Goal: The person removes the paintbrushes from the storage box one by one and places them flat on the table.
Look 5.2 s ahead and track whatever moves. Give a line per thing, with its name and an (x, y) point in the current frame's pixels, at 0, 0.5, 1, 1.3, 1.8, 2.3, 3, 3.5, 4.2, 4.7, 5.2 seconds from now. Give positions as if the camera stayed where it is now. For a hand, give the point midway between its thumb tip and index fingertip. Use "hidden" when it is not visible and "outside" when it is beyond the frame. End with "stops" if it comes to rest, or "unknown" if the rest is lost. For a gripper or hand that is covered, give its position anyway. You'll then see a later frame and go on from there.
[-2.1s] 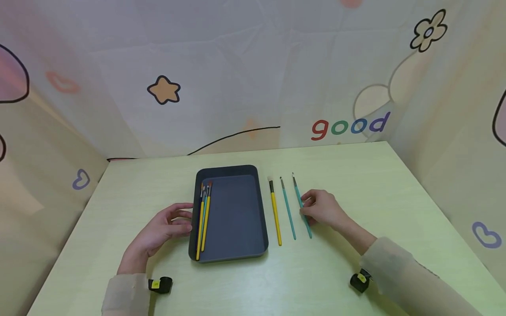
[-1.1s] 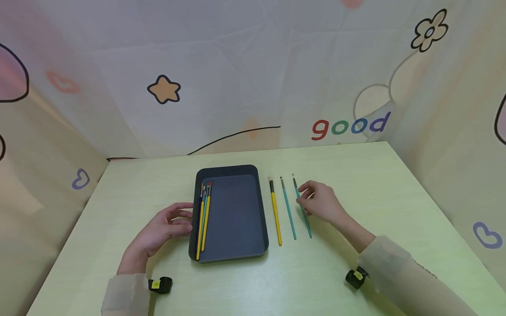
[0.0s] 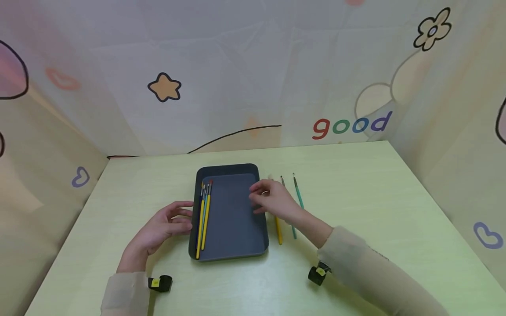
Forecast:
yellow paintbrush with white bristles: (200, 221) (200, 221) (200, 221) (200, 221) (200, 221) (198, 219) (200, 222) (202, 221) (211, 220) (221, 216) (236, 217)
right hand: (253, 192) (234, 201) (222, 205) (216, 207) (213, 206) (206, 211) (205, 213) (207, 212) (215, 210) (224, 206) (238, 207)

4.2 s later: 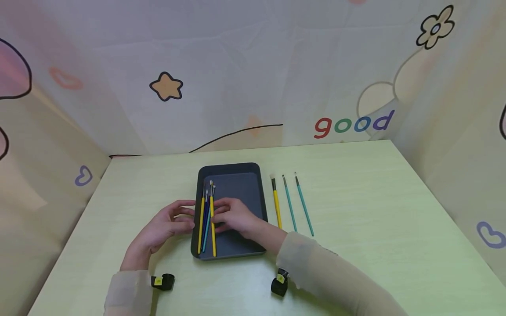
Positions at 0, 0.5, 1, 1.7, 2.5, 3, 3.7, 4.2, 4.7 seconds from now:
yellow paintbrush with white bristles: (213, 219) (223, 215) (237, 215) (262, 212) (291, 205) (303, 203) (315, 203) stops
right hand: (216, 209) (226, 205) (239, 205) (263, 202) (288, 195) (301, 194) (311, 194) stops

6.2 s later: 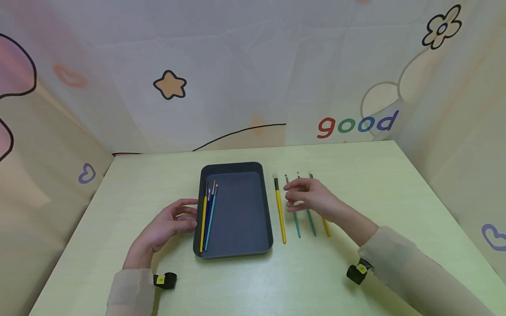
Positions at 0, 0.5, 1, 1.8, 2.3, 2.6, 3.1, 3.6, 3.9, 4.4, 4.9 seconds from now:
right hand: (286, 190) (266, 188) (245, 195) (229, 193) (224, 193) (219, 195) (216, 201) (211, 208) (209, 210) (210, 210) (215, 206)

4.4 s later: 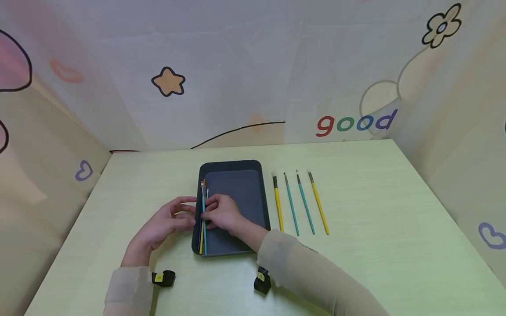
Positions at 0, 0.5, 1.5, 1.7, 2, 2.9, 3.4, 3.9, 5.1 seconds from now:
teal paintbrush: (204, 219) (210, 216) (226, 211) (232, 210) (246, 213) (287, 212) (310, 204) (324, 201) (332, 202)
right hand: (209, 207) (213, 204) (228, 197) (233, 197) (245, 199) (284, 197) (305, 190) (318, 188) (326, 191)

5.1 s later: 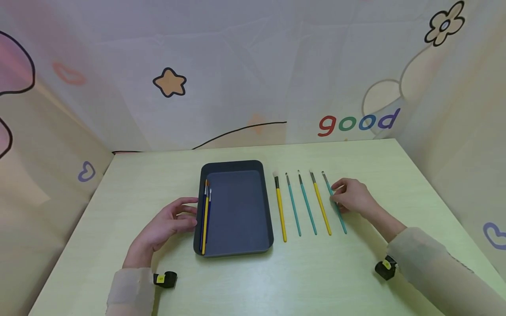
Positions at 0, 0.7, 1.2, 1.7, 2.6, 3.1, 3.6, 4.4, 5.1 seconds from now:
right hand: (328, 191) (328, 186) (316, 178) (296, 180) (258, 186) (236, 196) (221, 200) (217, 202) (207, 211)

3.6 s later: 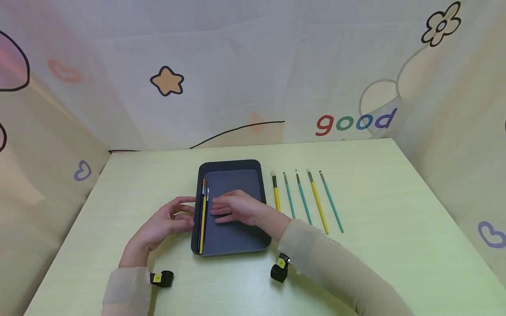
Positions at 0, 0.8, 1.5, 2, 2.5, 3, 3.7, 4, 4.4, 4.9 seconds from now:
yellow paintbrush with red-brown bristles: (203, 217) (202, 216) (200, 217) (204, 218) (208, 218) (216, 214) (234, 206) (245, 205) (261, 199) (281, 196)
right hand: (219, 199) (215, 201) (205, 211) (208, 211) (211, 211) (219, 206) (237, 198) (247, 197) (261, 192) (280, 189)

